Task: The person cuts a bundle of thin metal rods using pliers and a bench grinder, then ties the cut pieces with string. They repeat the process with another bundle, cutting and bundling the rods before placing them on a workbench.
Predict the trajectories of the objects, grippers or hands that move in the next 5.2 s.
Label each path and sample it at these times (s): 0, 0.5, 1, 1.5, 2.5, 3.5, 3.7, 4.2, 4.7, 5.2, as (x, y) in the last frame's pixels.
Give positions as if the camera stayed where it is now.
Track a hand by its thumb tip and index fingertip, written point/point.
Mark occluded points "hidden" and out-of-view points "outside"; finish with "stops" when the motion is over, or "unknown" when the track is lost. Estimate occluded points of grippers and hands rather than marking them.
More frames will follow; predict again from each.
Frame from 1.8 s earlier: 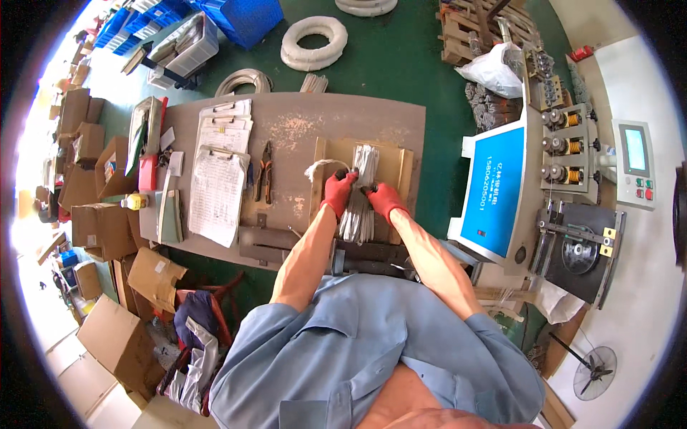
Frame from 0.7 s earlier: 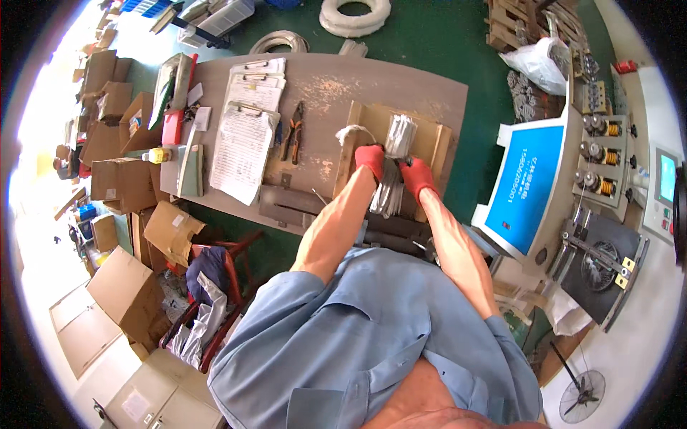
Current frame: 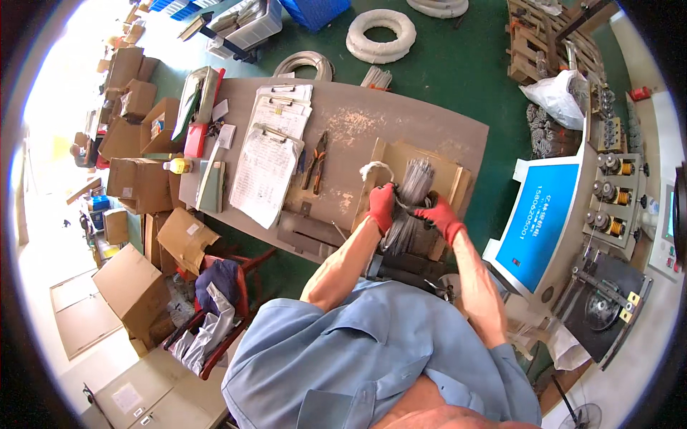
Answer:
bundle of thin metal rods: (408, 204) (408, 236) (401, 236) (392, 237) (388, 234) (389, 229) (390, 226) (397, 227) stops
white tying string: (380, 169) (394, 188) (401, 212) (398, 191) (402, 217) (402, 219) (403, 216) (426, 192) (423, 181) (417, 198)
left hand: (389, 183)/(395, 191) (383, 204)/(388, 209) (385, 205)/(387, 211) (380, 202)/(387, 202) (397, 204)/(400, 201) (362, 195)/(367, 199) (370, 192)/(377, 191) (407, 196)/(418, 190) (424, 198)/(422, 203) (415, 204)/(419, 204)
right hand: (413, 210)/(420, 194) (413, 251)/(422, 232) (414, 244)/(420, 227) (405, 246)/(413, 233) (402, 249)/(418, 225) (440, 255)/(436, 252) (434, 248)/(432, 243) (450, 220)/(451, 212) (437, 152)/(449, 132) (429, 220)/(435, 208)

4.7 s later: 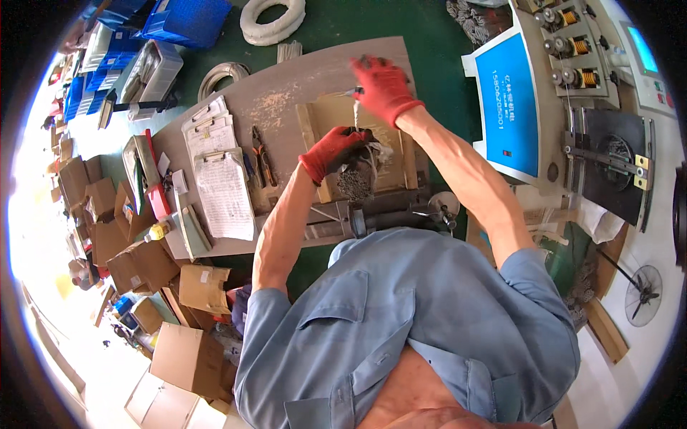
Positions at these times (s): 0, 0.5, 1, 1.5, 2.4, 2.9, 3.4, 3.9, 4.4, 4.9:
white tying string: (357, 120) (360, 139) (369, 125) (359, 134) (359, 158) (368, 157) (368, 128) (363, 139) (366, 145) (359, 145)
left hand: (368, 136)/(371, 141) (363, 145)/(369, 144) (364, 152)/(371, 131) (363, 149)/(355, 130) (337, 141)/(347, 142) (355, 139)/(356, 141) (364, 141)/(363, 143) (352, 154)/(358, 146) (356, 156)/(362, 140) (348, 150)/(353, 130)
right hand: (356, 86)/(358, 62) (381, 154)/(383, 139) (380, 142)/(370, 142) (380, 140)/(374, 131) (401, 171)/(398, 159) (407, 154)/(402, 142) (366, 133)/(360, 117) (373, 160)/(374, 145) (361, 150)/(356, 145) (357, 154)/(349, 143)

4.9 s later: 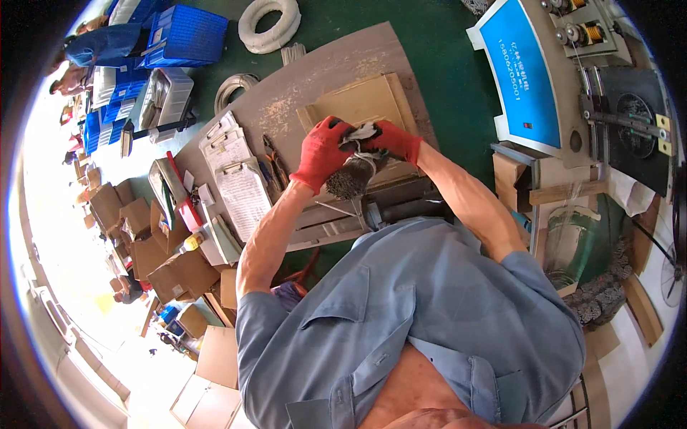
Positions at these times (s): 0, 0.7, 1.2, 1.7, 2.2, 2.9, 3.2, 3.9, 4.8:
bundle of thin metal rods: (353, 175) (348, 177) (352, 178) (391, 181) (389, 162) (359, 141) (372, 125) (343, 118) (399, 175)
white tying string: (362, 139) (348, 157) (346, 147) (359, 156) (353, 153) (354, 131) (355, 117) (336, 132) (403, 172)
left hand: (351, 146)/(352, 127) (317, 161)/(327, 156) (385, 184)/(328, 166) (406, 175)/(374, 164) (406, 167)/(357, 153) (355, 126)/(351, 122) (349, 103)/(362, 97) (334, 106)/(343, 92) (368, 156)/(400, 127)
right hand: (363, 149)/(354, 139) (373, 150)/(365, 138) (370, 178)/(342, 154) (374, 156)/(366, 150) (379, 131)/(369, 143) (391, 165)/(375, 103) (391, 171)/(363, 105) (330, 136)/(301, 111) (434, 190)/(420, 157)

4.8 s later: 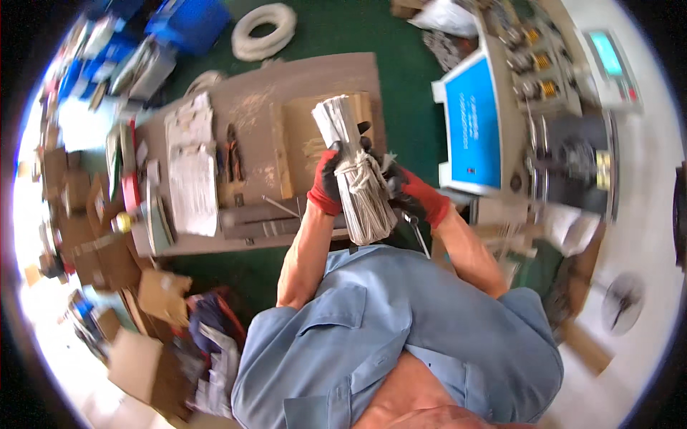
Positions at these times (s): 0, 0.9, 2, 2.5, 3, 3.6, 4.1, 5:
bundle of thin metal rods: (355, 172) (458, 318) (436, 322) (490, 302) hidden hidden hidden hidden
white tying string: (360, 169) (457, 324) (437, 323) (489, 303) hidden hidden hidden hidden
red plastic stool: (340, 287) (340, 287) (340, 287) (340, 287) (359, 301) (342, 303) (340, 305) (335, 307)
left hand: (333, 146)/(366, 129) (475, 289)/(478, 284) (417, 308)/(413, 297) (394, 327)/(390, 317) (387, 340)/(379, 332) (352, 345)/(351, 344) (347, 345)/(349, 342) (286, 291)/(278, 285)
right hand: (387, 189)/(375, 163) (440, 329)/(447, 312) (435, 320)/(430, 321) (479, 305)/(479, 313) (426, 350)/(424, 349) (459, 339)/(461, 336) (379, 337)/(376, 327) (311, 179)/(307, 165)

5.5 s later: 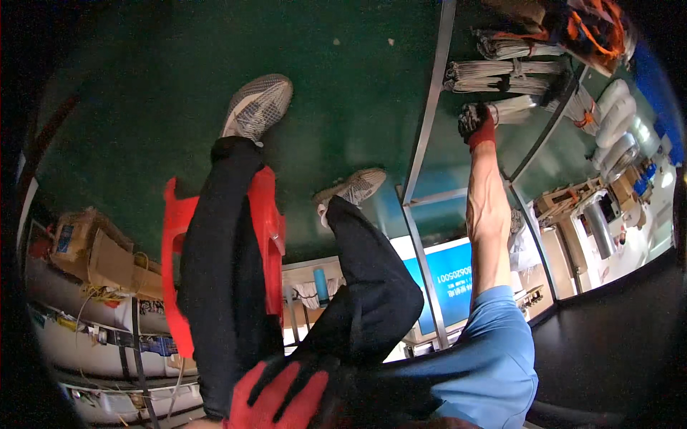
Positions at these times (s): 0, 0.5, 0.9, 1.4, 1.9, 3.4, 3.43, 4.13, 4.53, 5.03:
metal rod bundle with red tag: (505, 112) (435, 191) outside hidden outside (551, 398) (550, 398) (543, 388) (541, 384) (541, 353)
left hand: (319, 400)/(326, 381) (305, 348)/(286, 319) outside/(254, 416) unknown
right hand: (491, 112)/(483, 107) (411, 212)/(403, 198) (311, 427)/(375, 422) outside outside (507, 417)/(518, 407) (507, 416)/(518, 407) (502, 408)/(510, 395) (501, 401)/(507, 390) (516, 365)/(509, 357)

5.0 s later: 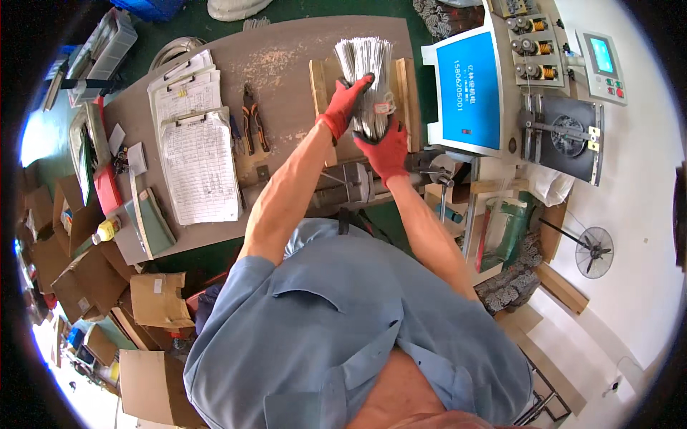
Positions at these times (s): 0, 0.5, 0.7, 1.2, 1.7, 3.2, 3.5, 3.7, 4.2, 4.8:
left hand: (369, 82)/(357, 81) (349, 136)/(333, 103) (340, 127)/(321, 103) (339, 130)/(323, 105) (337, 129)/(325, 105) (339, 121)/(324, 97) (334, 121)/(321, 96) (330, 120)/(317, 95) (325, 117)/(312, 93) (325, 118)/(312, 93)
right hand: (355, 140)/(393, 116) (350, 139)/(385, 117) (349, 140)/(384, 118) (350, 141)/(386, 117) (351, 140)/(386, 118) (421, 213)/(428, 211) (423, 215)/(433, 213) (434, 214)/(441, 211) (441, 225)/(443, 223) (427, 224)/(431, 219)

